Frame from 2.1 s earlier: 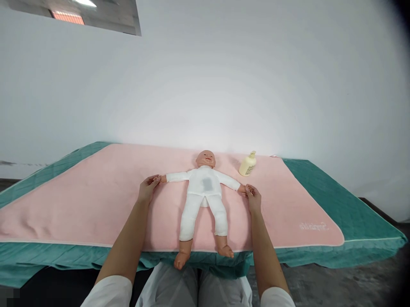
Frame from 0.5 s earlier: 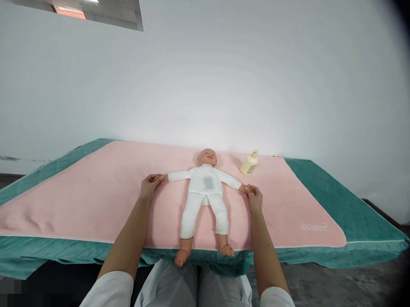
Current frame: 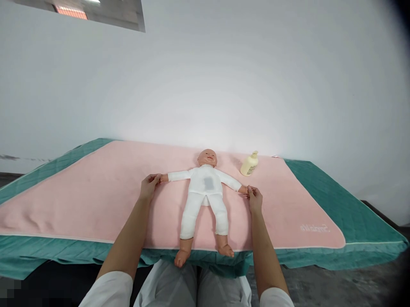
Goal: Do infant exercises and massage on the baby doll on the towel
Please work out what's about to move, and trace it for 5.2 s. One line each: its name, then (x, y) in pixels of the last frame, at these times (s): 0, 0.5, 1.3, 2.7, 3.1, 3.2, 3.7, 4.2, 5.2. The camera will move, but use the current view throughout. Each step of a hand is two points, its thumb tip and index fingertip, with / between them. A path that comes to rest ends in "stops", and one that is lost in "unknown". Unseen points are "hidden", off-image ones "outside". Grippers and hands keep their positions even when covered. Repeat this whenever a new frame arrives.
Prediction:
left hand: (162, 175)/(160, 175) (160, 174)/(160, 173) (143, 181)/(145, 177) (173, 238)/(164, 226) (166, 231)/(153, 219) (168, 229)/(157, 219) (185, 213)/(175, 204) (196, 198)/(188, 191) (169, 233)/(161, 223)
right hand: (249, 186)/(247, 187) (251, 186)/(250, 185) (256, 198)/(261, 197) unknown

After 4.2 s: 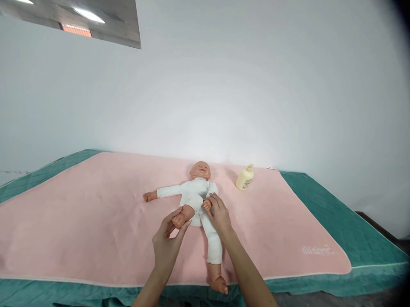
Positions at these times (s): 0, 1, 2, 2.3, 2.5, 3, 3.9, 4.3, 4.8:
left hand: (186, 221)/(178, 212) (152, 267)/(143, 254) unknown
right hand: (207, 206)/(205, 198) (243, 196)/(241, 197) (244, 199)/(243, 198) (242, 192)/(239, 189) (226, 198)/(223, 192) (209, 216)/(205, 206) (245, 196)/(243, 197) stops

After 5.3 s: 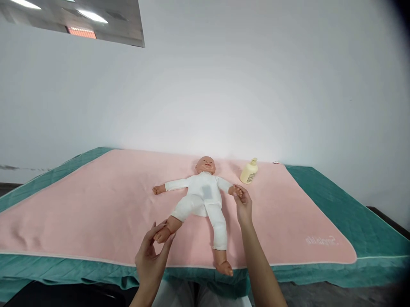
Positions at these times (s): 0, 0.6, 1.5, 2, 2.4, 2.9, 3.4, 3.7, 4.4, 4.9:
left hand: (171, 235)/(163, 226) (196, 214)/(191, 206) (165, 241)/(160, 231) (162, 258)/(158, 249) (165, 263)/(158, 252) (166, 253)/(158, 245) (174, 223)/(165, 213) (188, 217)/(180, 207) (183, 224)/(175, 212) (177, 245)/(169, 230)
right hand: (235, 192)/(236, 185) (215, 205)/(209, 199) (245, 190)/(246, 187) (248, 191)/(250, 193) (248, 192)/(249, 193) (248, 191)/(249, 191) (227, 198)/(224, 191) (215, 205)/(209, 198) (220, 201)/(214, 194) (237, 185)/(238, 179)

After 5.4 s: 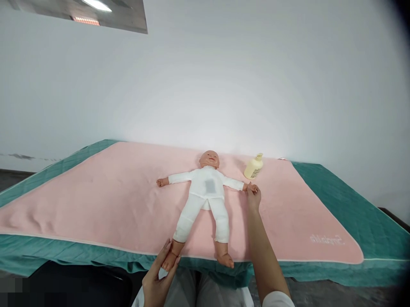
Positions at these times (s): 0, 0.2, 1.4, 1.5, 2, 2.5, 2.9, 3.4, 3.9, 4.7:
left hand: (177, 260)/(169, 244) (175, 259)/(167, 244) (179, 242)/(170, 229) (180, 238)/(171, 224) (190, 216)/(184, 203) (197, 207)/(192, 195) (199, 208)/(190, 195) (188, 234)/(182, 221) (177, 257)/(173, 247) (180, 241)/(173, 230)
right hand: (248, 185)/(250, 185) (248, 186)/(251, 186) (229, 197)/(227, 189) (224, 197)/(220, 190) (216, 202)/(207, 198) (215, 201)/(204, 198) (214, 202)/(204, 198) (243, 185)/(246, 178) (250, 186)/(254, 185) (237, 186)/(240, 178)

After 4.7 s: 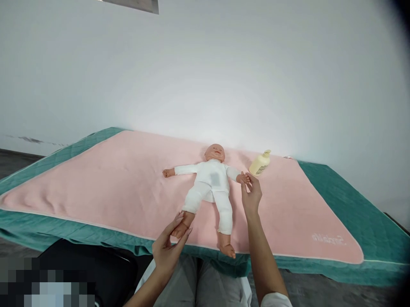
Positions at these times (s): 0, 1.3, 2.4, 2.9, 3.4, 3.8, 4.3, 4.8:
left hand: (186, 230)/(180, 220) (203, 208)/(201, 196) (180, 247)/(179, 237) (177, 245)/(174, 237) (190, 221)/(188, 214) (202, 205)/(201, 201) (201, 209)/(201, 204) (183, 234)/(183, 229)
right hand: (244, 182)/(247, 174) (227, 190)/(221, 182) (255, 186)/(259, 184) (256, 182)/(264, 180) (233, 186)/(231, 179) (219, 192)/(216, 186) (223, 190)/(223, 182) unknown

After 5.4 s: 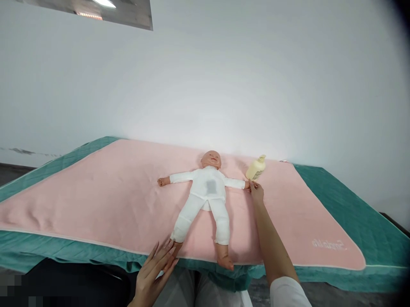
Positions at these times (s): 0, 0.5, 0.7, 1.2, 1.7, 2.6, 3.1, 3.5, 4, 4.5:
left hand: (171, 258)/(174, 252) (162, 271)/(167, 248) (155, 206)/(160, 199) (163, 182)/(165, 180) (166, 173)/(165, 174) (206, 185)/(207, 178) (203, 193)/(204, 188) (200, 189)/(200, 182) (172, 172)/(166, 167) unknown
right hand: (250, 180)/(251, 183) (255, 185)/(262, 185) (257, 201)/(264, 196) (218, 267)/(230, 249) (229, 264)/(236, 253) (235, 210)/(240, 196) (227, 198)/(230, 186) (230, 201)/(235, 189) (238, 245)/(246, 232) (230, 262)/(235, 247)

